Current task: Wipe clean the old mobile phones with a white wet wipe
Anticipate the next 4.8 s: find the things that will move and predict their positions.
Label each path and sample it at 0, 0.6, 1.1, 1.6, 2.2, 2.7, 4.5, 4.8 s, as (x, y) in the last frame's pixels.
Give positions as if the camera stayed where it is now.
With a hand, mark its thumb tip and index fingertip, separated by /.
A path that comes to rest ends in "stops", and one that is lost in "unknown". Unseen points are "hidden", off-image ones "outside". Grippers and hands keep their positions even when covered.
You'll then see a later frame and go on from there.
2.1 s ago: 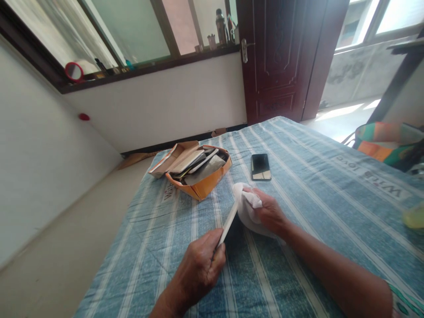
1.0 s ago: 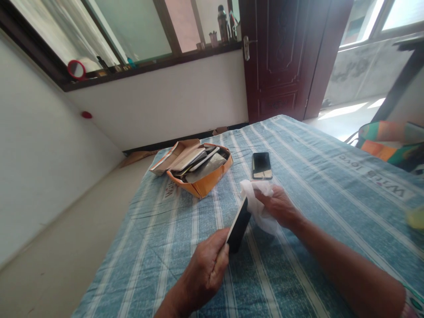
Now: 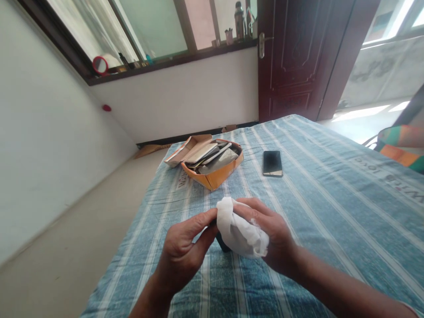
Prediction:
white wet wipe: (240, 229) (238, 230) (245, 226) (244, 223) (247, 214) (247, 219) (297, 223) (294, 223)
black-screened phone with light edges: (224, 237) (218, 230) (224, 227) (223, 224) (227, 223) (222, 216) (299, 165) (297, 165)
left hand: (220, 230)/(225, 208) (206, 219)/(209, 213) (210, 224)/(214, 214) (212, 227)/(217, 214) (213, 232)/(219, 217) (203, 219)/(203, 208) (294, 143)/(290, 144) unknown
right hand: (236, 231)/(226, 210) (237, 227)/(226, 220) (242, 227)/(233, 218) (246, 226)/(235, 213) (253, 223)/(241, 198) (256, 224)/(240, 202) (311, 226)/(310, 226) (305, 227)/(304, 227)

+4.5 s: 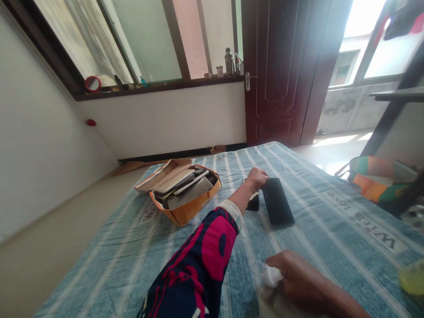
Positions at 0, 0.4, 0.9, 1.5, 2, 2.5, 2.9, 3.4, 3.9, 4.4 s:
white wet wipe: (272, 284) (270, 280) (270, 281) (267, 284) (246, 272) (246, 271) (245, 272) (246, 273) (270, 254) (280, 251)
gold phone: (174, 181) (174, 181) (174, 181) (174, 181) (174, 181) (174, 184) (170, 177) (165, 178) (224, 272) (227, 289)
right hand: (287, 289)/(285, 290) (283, 288)/(281, 288) (284, 288)/(280, 290) (271, 271)/(274, 279) (252, 263)/(246, 268) (249, 263)/(246, 270) (248, 262)/(247, 271) (247, 259)/(249, 270) (265, 236)/(262, 236) (277, 229)/(277, 229)

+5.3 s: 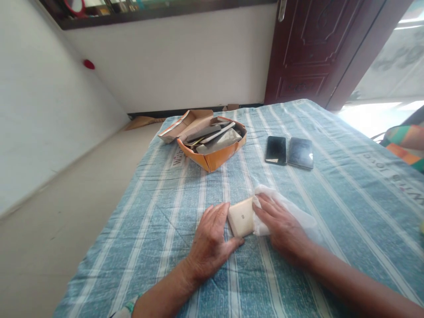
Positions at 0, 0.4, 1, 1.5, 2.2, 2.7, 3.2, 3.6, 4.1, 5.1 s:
white wet wipe: (273, 208) (269, 209) (274, 205) (246, 216) (264, 207) (270, 207) (263, 224) (255, 233) (256, 239) (251, 244)
gold phone: (250, 215) (250, 216) (251, 216) (254, 213) (253, 217) (255, 217) (266, 206) stops
left hand: (239, 235)/(233, 205) (239, 237)/(233, 207) (238, 240)/(235, 210) (237, 232)/(233, 207) (236, 234)/(234, 208) (240, 238)/(234, 206) (242, 221)/(250, 211) (234, 208)/(233, 209) (252, 237)/(254, 211) (241, 230)/(250, 224)
right hand: (275, 226)/(252, 206) (268, 219)/(247, 204) (268, 204)/(267, 211) (243, 213)/(245, 219) (256, 210)/(258, 218) (261, 196)/(262, 204) (250, 213)/(250, 213) (253, 226)/(244, 214) (250, 225)/(246, 226) (255, 227)/(251, 231)

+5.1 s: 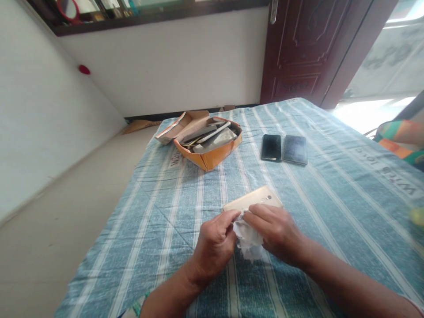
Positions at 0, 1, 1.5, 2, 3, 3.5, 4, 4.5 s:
white wet wipe: (248, 238) (247, 206) (232, 223) (254, 197) (241, 223) (226, 219) (258, 196) (243, 223)
left hand: (238, 225)/(247, 219) (235, 230)/(234, 207) (227, 228)/(232, 201) (233, 232)/(233, 201) (229, 232)/(233, 200) (218, 233)/(230, 198) (230, 235)/(234, 200) (234, 229)/(235, 202)
right hand: (250, 221)/(248, 225) (253, 207)/(246, 205) (233, 229)/(226, 220) (262, 202)/(255, 197) (249, 230)/(241, 219) (224, 228)/(221, 221) (266, 202)/(261, 201) (252, 231)/(245, 217)

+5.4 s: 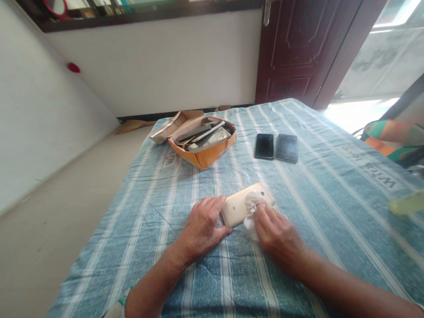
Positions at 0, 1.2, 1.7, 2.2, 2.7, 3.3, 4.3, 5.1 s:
white wet wipe: (252, 211) (247, 215) (230, 209) (231, 213) (264, 191) (229, 223) (280, 194) (253, 184)
gold phone: (247, 204) (247, 203) (251, 202) (252, 206) (247, 213) (254, 207) (250, 209) (238, 209)
left hand: (229, 229)/(229, 204) (230, 222)/(228, 193) (231, 219)/(228, 191) (227, 219)/(227, 195) (228, 221)/(231, 200) (229, 220)/(226, 197) (227, 220)/(233, 200) (227, 203)/(231, 195)
right hand: (261, 222)/(254, 212) (256, 222)/(248, 215) (239, 216)/(232, 209) (236, 210)/(233, 211) (270, 193)/(266, 195) (234, 219)/(231, 221) (277, 182)/(279, 195) (252, 175)/(254, 180)

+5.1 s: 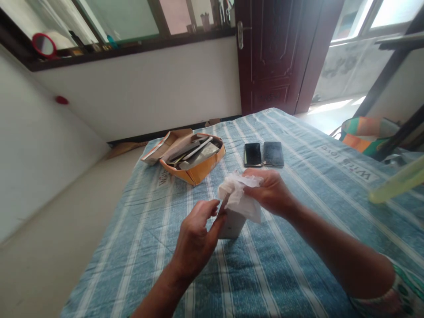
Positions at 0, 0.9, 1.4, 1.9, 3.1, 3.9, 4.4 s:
white wet wipe: (241, 195) (222, 204) (231, 193) (207, 192) (215, 205) (237, 197) (238, 170)
gold phone: (231, 221) (214, 229) (210, 216) (208, 219) (202, 206) (215, 218) (222, 183)
left hand: (220, 217)/(223, 208) (202, 217)/(194, 196) (201, 210)/(199, 202) (194, 212)/(190, 200) (202, 213)/(204, 199) (202, 227)/(204, 222) (210, 187)/(211, 188)
right hand: (239, 188)/(241, 192) (224, 198)/(224, 204) (233, 187)/(226, 188) (212, 199)/(205, 197) (219, 208)/(210, 200) (244, 200)/(234, 194) (240, 169)/(236, 164)

